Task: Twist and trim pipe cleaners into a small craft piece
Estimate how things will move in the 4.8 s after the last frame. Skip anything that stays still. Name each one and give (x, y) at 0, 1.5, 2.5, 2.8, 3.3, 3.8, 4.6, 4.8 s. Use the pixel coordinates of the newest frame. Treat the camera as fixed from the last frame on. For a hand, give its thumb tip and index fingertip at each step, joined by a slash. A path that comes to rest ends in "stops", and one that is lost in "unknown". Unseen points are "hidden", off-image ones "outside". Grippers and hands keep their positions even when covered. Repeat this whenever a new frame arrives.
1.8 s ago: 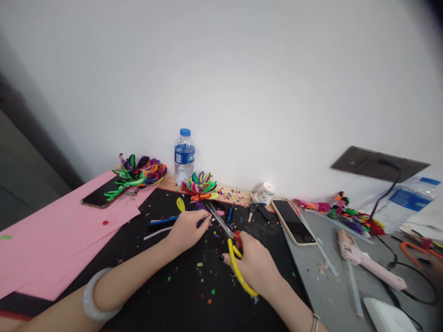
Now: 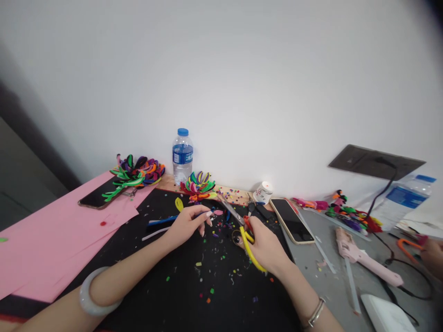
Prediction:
scissors with yellow and orange handles: (244, 230) (238, 237) (253, 224) stops
blue pipe cleaner loop: (208, 216) (207, 218) (220, 227) (225, 234) (233, 236) (231, 243) stops
left hand: (212, 213)/(213, 217) (209, 218)/(211, 226) (221, 223)/(219, 224) (228, 235)/(224, 232) (228, 238)/(227, 253) (230, 244)/(228, 258) (234, 250)/(232, 260) (236, 254)/(230, 262)
right hand: (242, 239)/(248, 233) (241, 243)/(246, 243) (245, 229)/(243, 229) (235, 236)/(236, 249) (241, 230)/(241, 243) (235, 235)/(240, 249) stops

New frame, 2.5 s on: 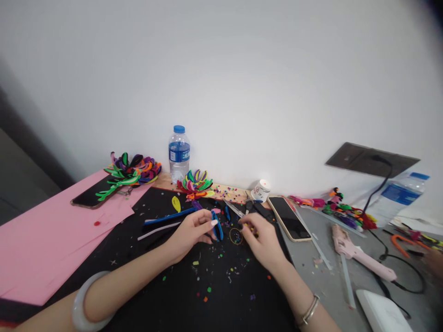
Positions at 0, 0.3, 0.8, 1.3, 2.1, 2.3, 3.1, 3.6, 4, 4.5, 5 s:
blue pipe cleaner loop: (217, 226) (222, 233) (230, 235) (228, 242) (230, 243) (229, 242) (231, 242) (233, 242) (241, 233) (221, 224) (215, 211)
left hand: (218, 222)/(216, 222) (225, 234)/(221, 231) (225, 236)/(224, 251) (227, 242)/(225, 256) (231, 248)/(229, 259) (233, 252)/(227, 261) (233, 250)/(228, 259) (232, 254)/(220, 261) (226, 238)/(227, 247) (225, 237)/(217, 247) (195, 206)/(188, 213)
right hand: (243, 228)/(240, 227) (232, 234)/(233, 247) (238, 228)/(239, 241) (233, 234)/(237, 247) (232, 232)/(237, 249) (232, 234)/(237, 250) (227, 238)/(233, 255) (229, 236)/(236, 253) (238, 226)/(242, 242) (231, 233)/(234, 248) (241, 225)/(241, 241)

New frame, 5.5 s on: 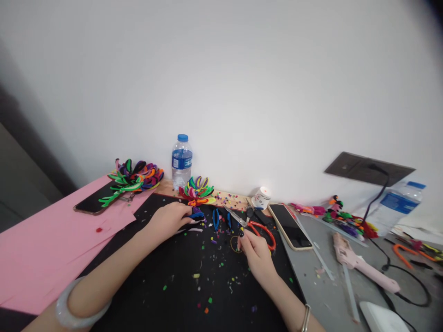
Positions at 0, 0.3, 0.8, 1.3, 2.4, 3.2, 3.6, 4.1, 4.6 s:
black pipe cleaner: hidden hidden hidden (197, 216) (219, 252) (225, 244) (222, 251) (224, 247) (224, 248)
black pipe cleaner: hidden hidden hidden (197, 216) (223, 276) (222, 264) stops
left hand: (192, 217)/(187, 221) (191, 214)/(191, 217) (194, 221)/(192, 220) (195, 216)/(198, 217) (221, 233)/(211, 237) (212, 221)/(205, 228) (220, 232)/(215, 239) (222, 243)/(220, 251) (223, 248)/(219, 258)
right hand: (241, 234)/(241, 251) (241, 234)/(241, 251) (240, 234)/(242, 251) (239, 235)/(242, 252) (224, 259)/(225, 265) (227, 253)/(230, 244) (225, 249)/(227, 252) (227, 242)/(228, 250) (226, 244)/(226, 244)

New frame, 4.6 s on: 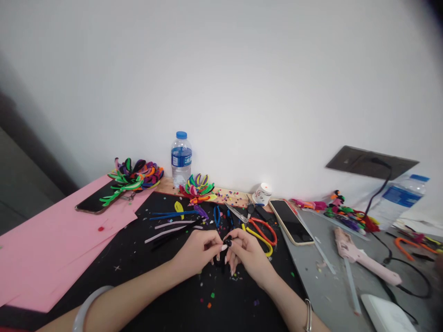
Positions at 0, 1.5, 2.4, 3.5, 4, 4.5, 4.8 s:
black pipe cleaner: (226, 244) (227, 236) (210, 228) (213, 233) (216, 236) (220, 239) (223, 248)
black pipe cleaner: (224, 262) (224, 262) (225, 252) (222, 249) (224, 253) (227, 244) (227, 247)
left hand: (225, 244)/(221, 254) (219, 236)/(225, 233) (214, 220)/(216, 228) (198, 210)/(207, 203) (219, 228)/(224, 245) (221, 247)/(217, 264) (217, 262)/(207, 272)
right hand: (227, 241)/(227, 241) (236, 231)/(240, 239) (230, 248)/(234, 253) (227, 253)/(226, 246) (225, 251)/(223, 249) (230, 238)/(228, 245) (225, 247)/(230, 250)

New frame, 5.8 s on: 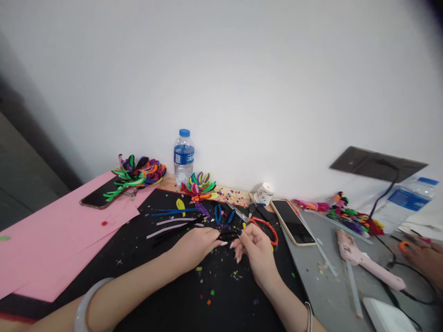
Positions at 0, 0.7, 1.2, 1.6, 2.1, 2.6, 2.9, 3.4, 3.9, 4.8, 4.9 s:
black pipe cleaner: (229, 237) (230, 232) (231, 231) (229, 228) (227, 231) (223, 231) (226, 232) (224, 250) (231, 249) (229, 243) (230, 241)
black pipe cleaner: (230, 238) (231, 233) (232, 232) (230, 229) (227, 232) (224, 233) (227, 234) (225, 252) (235, 251) (233, 263) (234, 263)
left hand: (221, 242)/(216, 246) (221, 235)/(224, 236) (220, 228)/(216, 243) (217, 220)/(216, 236) (214, 218)/(211, 237) (212, 216)/(207, 233) (215, 218)/(207, 234) (227, 245)/(212, 263) (226, 243)/(216, 250) (226, 252)/(219, 259) (228, 250)/(219, 257)
right hand: (239, 228)/(243, 238) (240, 228)/(245, 238) (242, 229)/(241, 236) (238, 230)/(237, 239) (236, 238)/(236, 252) (233, 242)/(233, 256) (240, 235)/(239, 232) (222, 253)/(225, 252) (226, 250)/(227, 246) (224, 249)/(227, 260) (227, 245)/(228, 257)

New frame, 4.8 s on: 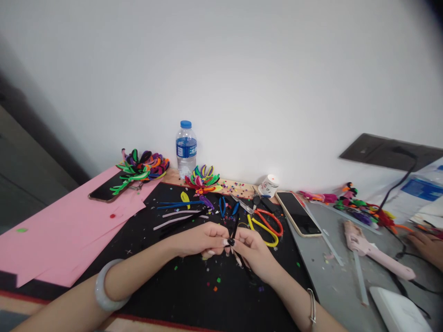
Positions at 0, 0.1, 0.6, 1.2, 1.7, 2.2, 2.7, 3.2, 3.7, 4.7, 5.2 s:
black pipe cleaner: (234, 234) (236, 232) (235, 236) (236, 241) (236, 235) (234, 232) (229, 237) (229, 239) (228, 238) (218, 228) (216, 227)
black pipe cleaner: (239, 254) (240, 253) (243, 249) (245, 245) (243, 230) (236, 230) (227, 246) (231, 247) (226, 248) (222, 241) (221, 241)
left hand: (231, 243)/(225, 250) (233, 241)/(225, 248) (228, 236)/(227, 247) (232, 240)/(226, 248) (231, 242)/(224, 251) (232, 242)/(231, 249) (232, 237)/(229, 235) (228, 238)/(226, 235) (232, 234)/(229, 232) (227, 225)/(228, 228) (224, 219)/(226, 226)
right hand: (230, 240)/(233, 251) (232, 236)/(233, 248) (236, 228)/(237, 241) (234, 240)/(233, 241) (232, 235)/(234, 246) (238, 228)/(246, 238) (230, 245)/(234, 240) (237, 250)/(233, 242) (233, 248)/(231, 240) (230, 241)/(231, 238) (236, 230)/(234, 232)

